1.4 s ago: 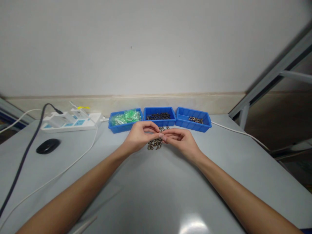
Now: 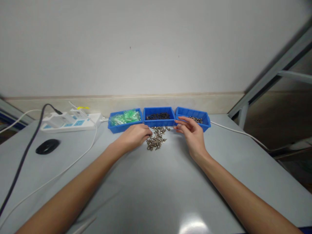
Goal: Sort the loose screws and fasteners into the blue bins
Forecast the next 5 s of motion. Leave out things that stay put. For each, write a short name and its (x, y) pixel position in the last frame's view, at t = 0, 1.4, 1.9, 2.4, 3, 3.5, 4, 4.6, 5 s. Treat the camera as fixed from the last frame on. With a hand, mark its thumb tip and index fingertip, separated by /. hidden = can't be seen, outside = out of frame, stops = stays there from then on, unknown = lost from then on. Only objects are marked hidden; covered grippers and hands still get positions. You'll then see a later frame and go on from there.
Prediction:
left hand: (149, 135)/(151, 138) (158, 136)/(158, 133) unknown
right hand: (178, 125)/(179, 118) (168, 132)/(167, 130) (180, 124)/(180, 116) (172, 130)/(170, 125) (167, 137)/(162, 131) (173, 127)/(173, 122) (169, 135)/(163, 126) (171, 134)/(165, 128) (170, 134)/(164, 128)

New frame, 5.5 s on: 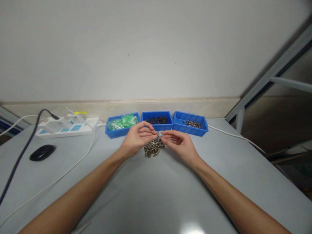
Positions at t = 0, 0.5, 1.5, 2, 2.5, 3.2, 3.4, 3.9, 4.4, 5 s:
small silver screw: hidden hidden (157, 136) (179, 121) hidden hidden hidden hidden hidden hidden
small silver screw: hidden hidden hidden hidden hidden hidden hidden hidden (154, 136) (164, 134)
left hand: (159, 137)/(152, 130) (151, 140)/(164, 134) (156, 137)/(155, 134) (142, 144)/(146, 139) (150, 138)/(155, 134) (159, 138)/(156, 123) (159, 140)/(158, 121) (148, 140)/(154, 141) (153, 138)/(154, 135) (153, 139)/(160, 134)
right hand: (162, 140)/(160, 134) (180, 125)/(181, 120) (160, 142)/(159, 136) (178, 126)/(181, 121) (172, 130)/(172, 124) (161, 141)/(159, 134) (162, 141)/(160, 137) (181, 125)/(183, 119) (166, 137)/(164, 133) (165, 136)/(165, 133)

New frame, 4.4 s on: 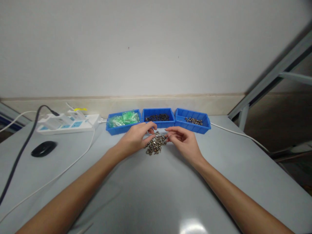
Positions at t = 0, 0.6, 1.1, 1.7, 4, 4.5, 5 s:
small silver screw: (155, 133) (165, 131) hidden hidden hidden hidden hidden
left hand: (154, 135)/(156, 132) (154, 136)/(162, 131) (150, 136)/(153, 138) (156, 138)/(154, 134) unknown
right hand: (167, 134)/(165, 130) (167, 133)/(167, 130) (180, 126)/(181, 118) (165, 137)/(162, 131) (182, 123)/(185, 115) (176, 126)/(176, 123) (164, 140)/(162, 136)

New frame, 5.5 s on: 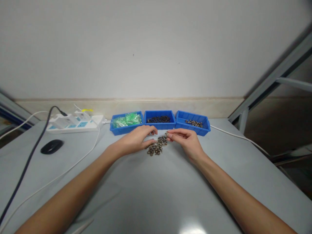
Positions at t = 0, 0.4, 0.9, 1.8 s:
left hand: (155, 141)/(157, 136) (149, 141)/(150, 143) (151, 140)/(153, 141) (162, 140)/(154, 131)
right hand: (169, 134)/(169, 131) (181, 125)/(184, 117) (177, 128)/(178, 121) (164, 140)/(162, 137)

